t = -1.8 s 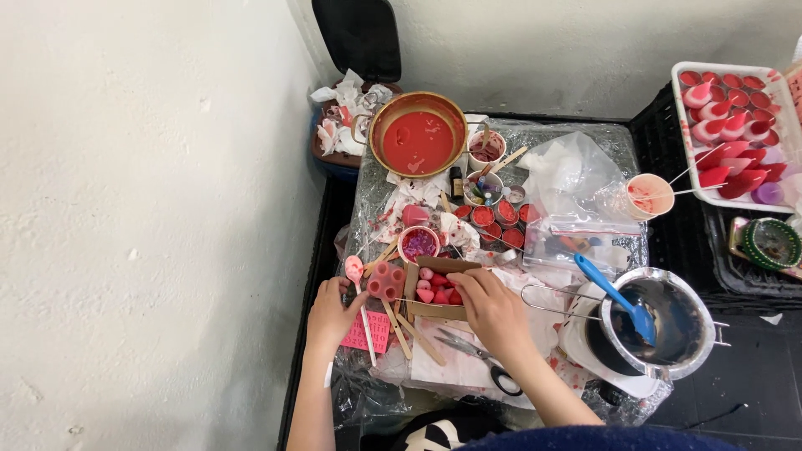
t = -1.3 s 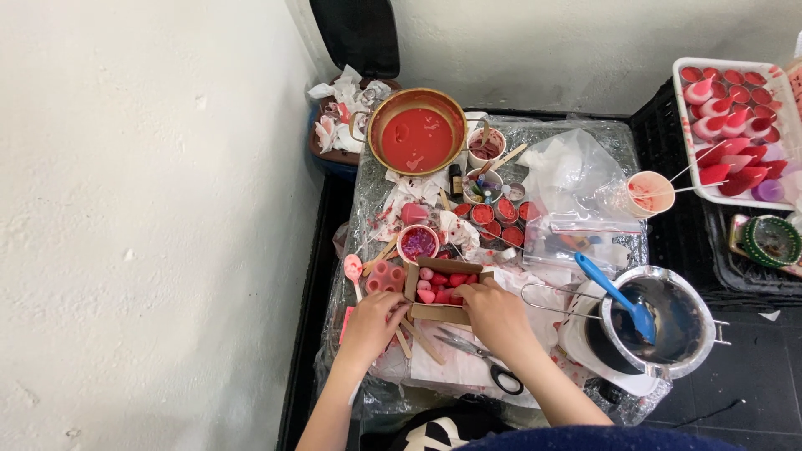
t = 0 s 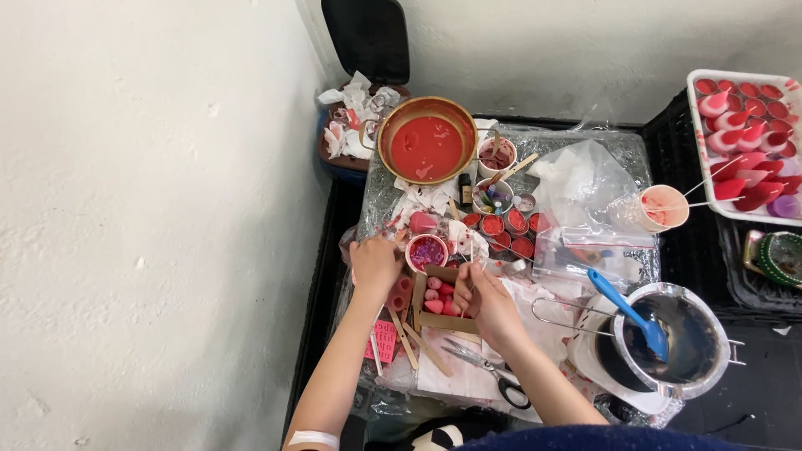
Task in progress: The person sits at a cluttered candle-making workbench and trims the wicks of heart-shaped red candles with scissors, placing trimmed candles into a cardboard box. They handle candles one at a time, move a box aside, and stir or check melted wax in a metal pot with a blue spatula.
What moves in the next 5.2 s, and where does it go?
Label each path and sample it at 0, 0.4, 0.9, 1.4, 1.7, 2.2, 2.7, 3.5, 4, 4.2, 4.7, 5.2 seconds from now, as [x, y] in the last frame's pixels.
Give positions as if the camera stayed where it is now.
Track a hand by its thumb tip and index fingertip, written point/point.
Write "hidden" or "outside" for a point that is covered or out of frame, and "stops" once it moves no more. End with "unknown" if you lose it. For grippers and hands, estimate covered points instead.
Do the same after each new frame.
bunch of white wick trimmings: [470, 269] [469, 291] [469, 288] [452, 287] [453, 289] [451, 288] [443, 287] [369, 229] [378, 248] [372, 240] [363, 181] hidden
left hand: [400, 263]/[397, 255] [384, 248]/[381, 244] [378, 237]/[382, 230] [445, 268]/[445, 266] [444, 274]/[445, 273] [448, 287]/[441, 284] [456, 295]/[451, 290] [377, 231]/[369, 232] [382, 250]/[377, 248] [372, 247]/[367, 249] [357, 188]/[358, 201] [347, 120]/[330, 104]
right hand: [477, 263]/[466, 280] [474, 267]/[457, 274] [472, 272]/[452, 279] [460, 274]/[441, 282] [456, 280]/[438, 286] [464, 267]/[439, 260] [463, 270]/[437, 263] [462, 285]/[447, 267] [457, 287]/[441, 270] [456, 285]/[439, 272] [386, 209]/[389, 186] [403, 110]/[412, 106]

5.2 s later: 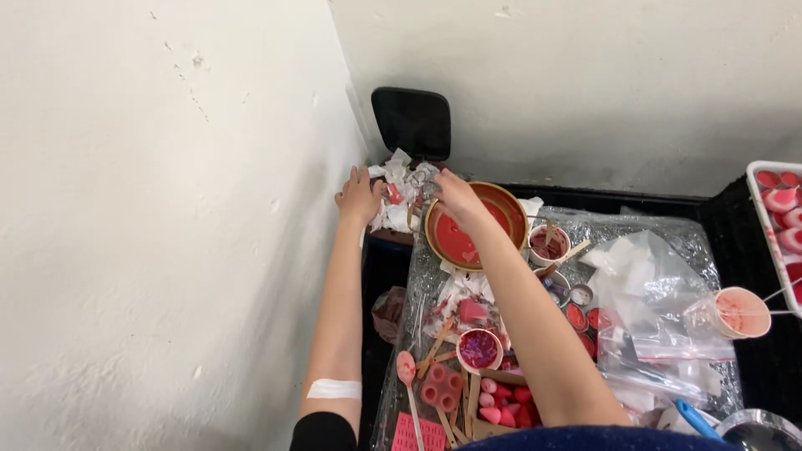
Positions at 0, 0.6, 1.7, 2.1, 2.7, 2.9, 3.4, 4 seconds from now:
long white wick piece: hidden hidden [486, 300] [513, 334] [497, 351] [478, 345] [405, 300] hidden
left hand: [380, 182]/[363, 165] [464, 301]/[470, 281] [500, 333]/[498, 324] [506, 339]/[510, 333] [468, 353]/[465, 345] [451, 349]/[450, 342] [399, 315]/[394, 317] [441, 322]/[438, 316]
right hand: [437, 175]/[444, 168] [521, 243]/[512, 241] [645, 403]/[644, 388] [626, 389]/[627, 374] [535, 360]/[531, 352] [521, 353]/[515, 344] [522, 372]/[521, 358] [558, 395]/[537, 366]

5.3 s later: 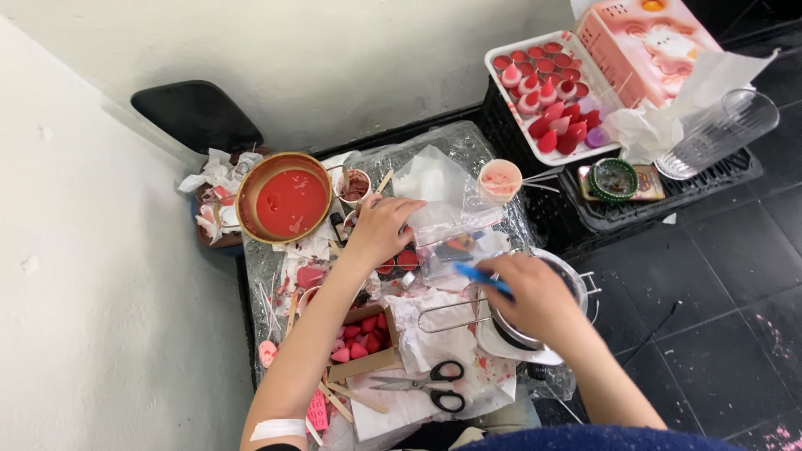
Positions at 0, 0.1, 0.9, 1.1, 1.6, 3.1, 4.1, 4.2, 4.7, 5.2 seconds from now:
steel melting pot: [536, 301] [536, 301] [536, 301] [536, 301] [536, 301] [536, 301] [517, 313] [497, 313] [335, 293] [224, 322]
blue spatula: [494, 283] [525, 264] [618, 293] [613, 294] [623, 304] [641, 308] [566, 291] [544, 289] [375, 254] [253, 271]
left hand: [410, 232]/[422, 203] [413, 235]/[423, 204] [480, 339]/[473, 322] [485, 340]/[474, 321] [539, 307]/[539, 289] [517, 322]/[512, 293] [475, 339]/[455, 327] [457, 342]/[435, 332] [320, 342]/[308, 338] [236, 369]/[221, 382]
right hand: [485, 290]/[483, 269] [515, 277]/[516, 257] [643, 287]/[654, 277] [647, 288]/[653, 279] [656, 301]/[664, 290] [688, 305]/[693, 300] [578, 296]/[588, 271] [558, 298]/[564, 271] [449, 288]/[447, 277] [350, 310]/[340, 300]

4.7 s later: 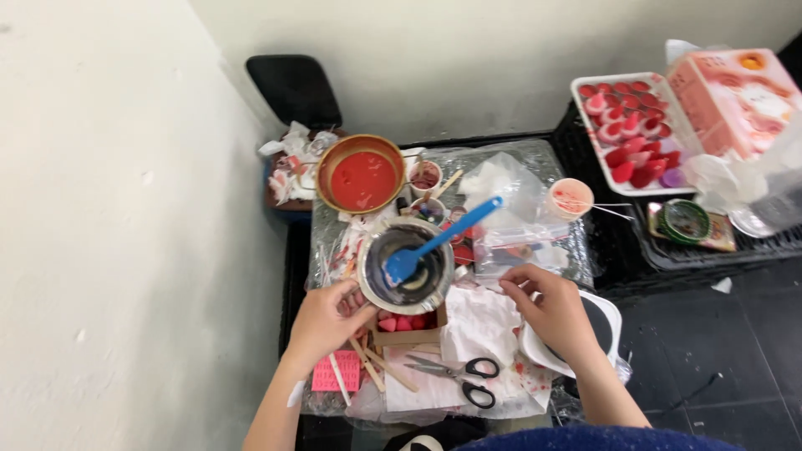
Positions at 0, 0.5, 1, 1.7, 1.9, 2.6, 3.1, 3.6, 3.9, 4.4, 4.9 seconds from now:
cardboard box of heart candles: [407, 322] [407, 322] [394, 306] [395, 315] [396, 314] [416, 296] [515, 285] [661, 327] [660, 322] [603, 299] [483, 301]
steel melting pot: [405, 264] [301, 268] [280, 302] [284, 306] [291, 301] [296, 300] [374, 271] [525, 300] [563, 319] [573, 339] [585, 334]
blue spatula: [441, 239] [323, 233] [297, 265] [300, 269] [308, 264] [315, 262] [402, 236] [562, 283] [569, 314] [620, 334] [638, 333]
left hand: [376, 309]/[364, 304] [293, 316]/[278, 325] [281, 351]/[268, 362] [287, 353]/[276, 364] [293, 351]/[282, 361] [298, 349]/[287, 358] [359, 320]/[349, 314] [485, 332]/[468, 324] [519, 344]/[505, 332] [538, 359]/[523, 333] [474, 333]/[465, 258]
right hand: [508, 286]/[506, 276] [409, 285]/[401, 275] [401, 344]/[394, 319] [419, 331]/[411, 318] [423, 330]/[408, 311] [431, 314]/[431, 294] [524, 304]/[536, 302] [663, 353]/[684, 363] [653, 347]/[676, 353] [602, 327]/[616, 324] [507, 322]/[508, 314]

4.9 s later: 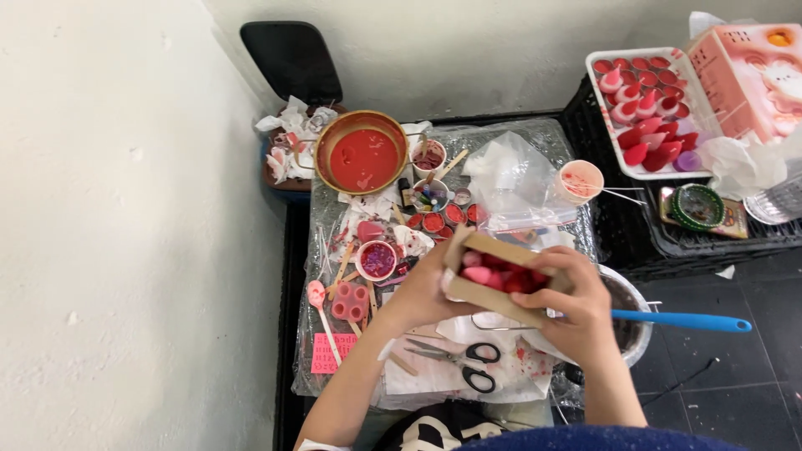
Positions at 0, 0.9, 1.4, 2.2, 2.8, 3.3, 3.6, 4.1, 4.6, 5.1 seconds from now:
cardboard box of heart candles: [501, 279] [291, 205] [315, 202] stops
paper cup of purple and red wax: [377, 259] [377, 259] [377, 259] [377, 259] [372, 260] [375, 262] [369, 263] [364, 268] [407, 298] [407, 297]
left hand: [486, 313]/[479, 237] [322, 220]/[284, 220] [343, 222]/[302, 211] [369, 306]/[348, 281] [374, 286]/[356, 257] [379, 287]/[364, 281] [374, 289]/[357, 282] [374, 292]/[353, 285] [408, 328]/[393, 305] [418, 322]/[415, 315]
right hand: [520, 302]/[523, 294] [400, 311]/[392, 277] [409, 313]/[403, 283] [402, 339]/[397, 327] [415, 343]/[408, 329] [421, 328]/[414, 317] [426, 318]/[420, 304] [419, 318]/[416, 302] [404, 320]/[411, 271] [406, 316]/[413, 272]

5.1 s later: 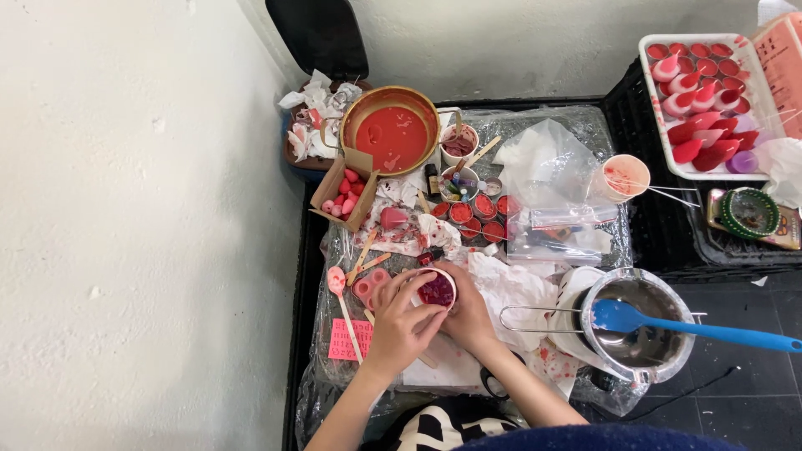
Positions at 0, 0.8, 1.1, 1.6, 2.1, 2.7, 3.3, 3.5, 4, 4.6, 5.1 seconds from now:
paper cup of purple and red wax: [434, 291] [432, 292] [434, 296] [439, 295] [440, 296] [439, 300] [438, 301] [439, 303] [438, 299] [438, 297] [389, 252]
left hand: [444, 318]/[441, 310] [447, 307]/[439, 305] [431, 304]/[426, 298] [422, 287]/[414, 272] [421, 283]/[418, 281] [445, 293]/[448, 278] [447, 302]/[456, 288] [448, 305]/[455, 295] [436, 297]/[438, 289] [449, 321]/[430, 282] [403, 274]/[378, 231]
right hand: [429, 309]/[439, 265] [431, 308]/[439, 269] [427, 319]/[441, 272] [426, 319]/[443, 272] [427, 318]/[441, 273] [430, 320]/[446, 274] [429, 319]/[444, 275] [429, 318]/[440, 278] [429, 319]/[439, 276] [432, 317]/[445, 276] [426, 316]/[432, 282]

